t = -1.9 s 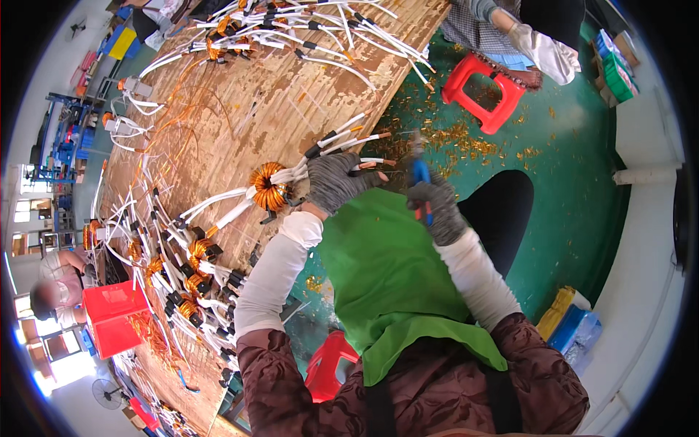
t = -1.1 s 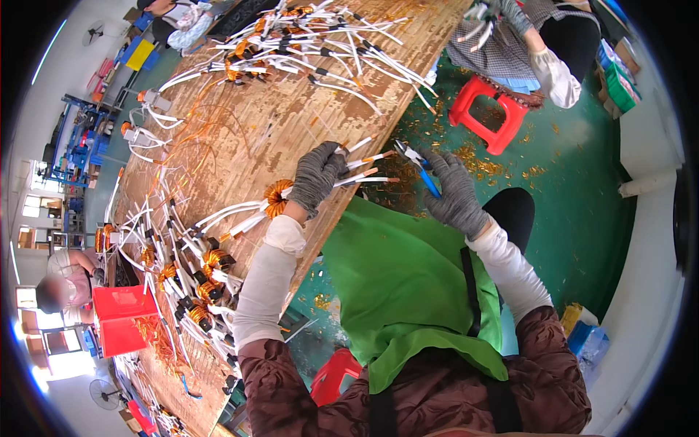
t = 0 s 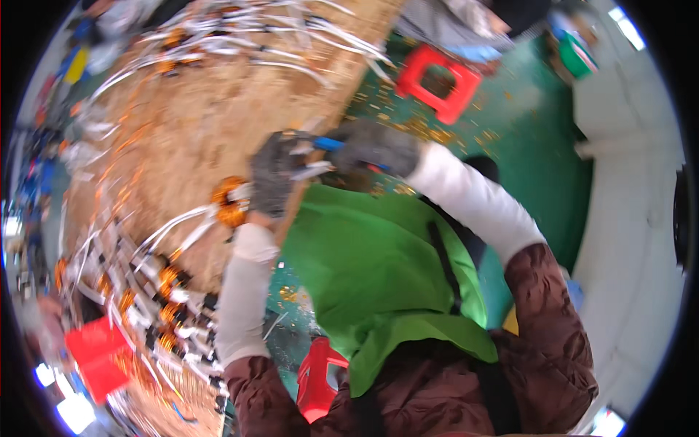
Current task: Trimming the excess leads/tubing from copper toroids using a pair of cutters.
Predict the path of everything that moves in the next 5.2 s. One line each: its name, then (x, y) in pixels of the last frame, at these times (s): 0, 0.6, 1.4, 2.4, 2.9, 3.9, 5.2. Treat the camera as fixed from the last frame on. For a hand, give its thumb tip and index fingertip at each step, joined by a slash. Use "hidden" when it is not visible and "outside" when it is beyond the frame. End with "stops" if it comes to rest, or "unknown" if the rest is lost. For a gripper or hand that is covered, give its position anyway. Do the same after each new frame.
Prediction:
copper toroid with white leads: (232, 201) (238, 197) (235, 199) (234, 191) (231, 189) (245, 195) (246, 188)
blue-handled cutters: (328, 144) (404, 182) (389, 205) (333, 118) (329, 117) (358, 140) (370, 150)
left hand: (294, 146)/(299, 139) (298, 155)/(299, 153) (297, 139)/(298, 140) (285, 124)/(292, 122) (287, 125)/(291, 120) (341, 140)/(329, 135) (347, 146)/(333, 143)
right hand: (342, 170)/(326, 163) (392, 198)/(393, 180) (386, 207)/(385, 205) (346, 127)/(325, 95) (343, 127)/(313, 96) (368, 152)/(348, 129) (364, 166)/(355, 145)

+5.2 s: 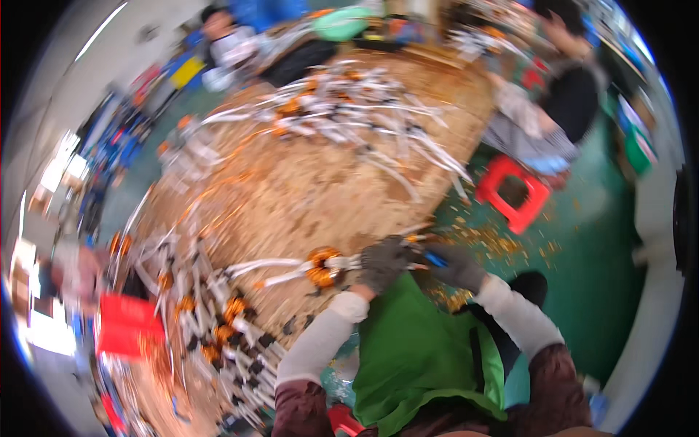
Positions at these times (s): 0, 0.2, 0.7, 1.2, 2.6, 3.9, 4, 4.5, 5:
copper toroid with white leads: (323, 267) (316, 273) (318, 270) (315, 272) (315, 285) (321, 266) stops
blue-handled cutters: (433, 258) (415, 264) (421, 274) (428, 276) (443, 321) (420, 239) (417, 237) (416, 240) (422, 249)
left hand: (413, 252)/(403, 247) (400, 257)/(392, 252) (406, 268)/(395, 259) (415, 267)/(406, 257) (393, 280)/(394, 263) (384, 237)/(390, 226) (384, 234)/(390, 224) (385, 235)/(391, 227) (394, 237)/(397, 232)
right hand: (424, 271)/(420, 251) (411, 276)/(407, 257) (419, 285)/(415, 266) (428, 283)/(422, 267) (441, 310)/(441, 308) (433, 250)/(426, 213) (430, 248)/(422, 210) (427, 251)/(419, 217) (428, 262)/(421, 236)

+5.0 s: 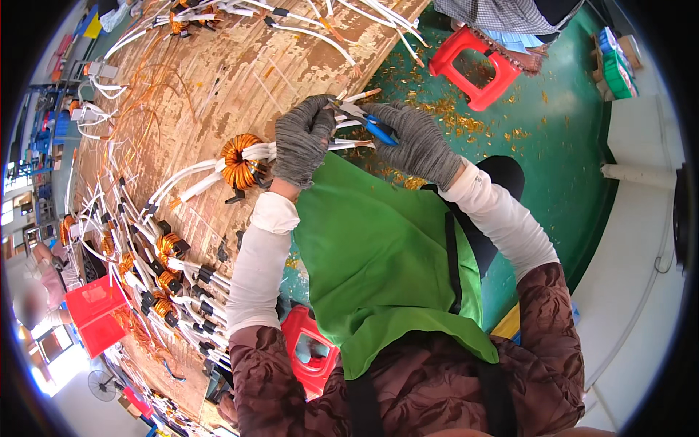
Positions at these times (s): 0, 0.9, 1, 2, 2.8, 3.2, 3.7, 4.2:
copper toroid with white leads: (244, 161) (230, 160) (232, 159) (228, 169) (253, 169) (239, 166) stops
blue-handled cutters: (371, 123) (419, 197) (420, 198) (429, 175) (429, 121) (407, 105) (399, 115) (395, 131)
left hand: (332, 111)/(336, 104) (319, 102)/(319, 90) (319, 102)/(322, 90) (299, 116)/(299, 115) (335, 129)/(333, 120) (318, 118)/(312, 112) stops
right hand: (380, 140)/(368, 107) (416, 201)/(412, 193) (416, 202)/(412, 194) (431, 191)/(421, 184) (414, 127)/(413, 122) (389, 118)/(393, 115) (381, 126)/(381, 121) (376, 140)/(379, 135)

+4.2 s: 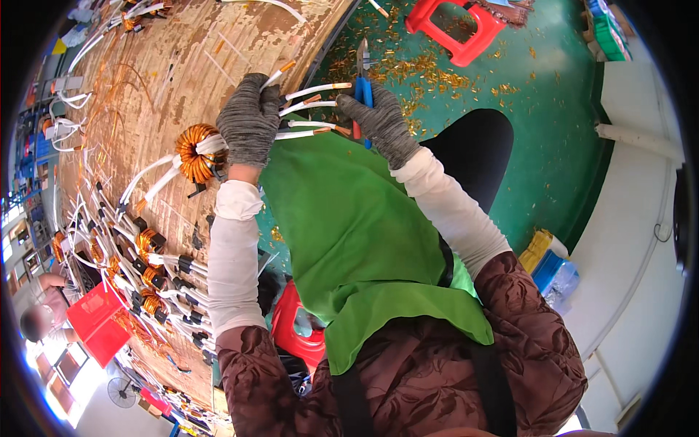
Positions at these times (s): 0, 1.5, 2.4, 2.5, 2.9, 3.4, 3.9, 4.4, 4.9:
copper toroid with white leads: (200, 153) (191, 146) (215, 143) (213, 146) (202, 151) (194, 161) (186, 148) (205, 156) (210, 157)
blue-handled cutters: (363, 87) (407, 68) (381, 61) (378, 68) (373, 62) (352, 73) (317, 60) (308, 74) (318, 83)
left hand: (277, 87)/(266, 82) (274, 81)/(275, 69) (283, 78)/(280, 74) (279, 77)/(276, 72) (265, 85)/(265, 90) (275, 94)/(280, 95) (249, 67)/(259, 64) (274, 77)/(279, 70) (282, 83)/(284, 73)
right hand: (342, 99)/(345, 95) (400, 83)/(403, 58) (380, 81)/(375, 52) (383, 87)/(374, 54) (373, 85)/(370, 52) (359, 98)/(358, 54) (332, 82)/(329, 45) (329, 79)/(308, 48) (333, 91)/(314, 61)

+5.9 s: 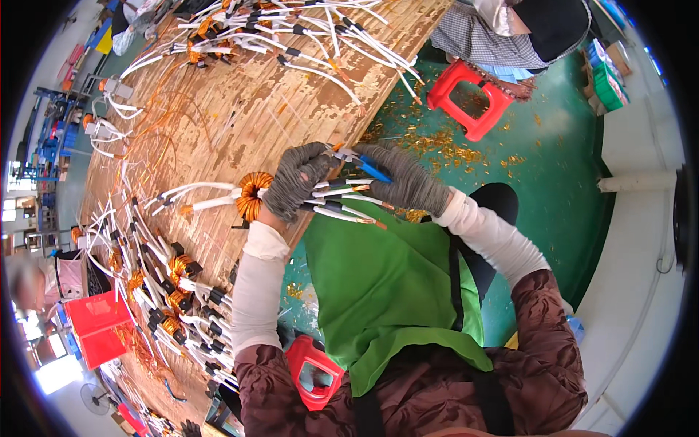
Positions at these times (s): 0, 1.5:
blue-handled cutters: (367, 165) (449, 196)
left hand: (330, 158)/(333, 154) (350, 146)/(333, 120)
right hand: (372, 183)/(359, 149) (452, 194)/(447, 182)

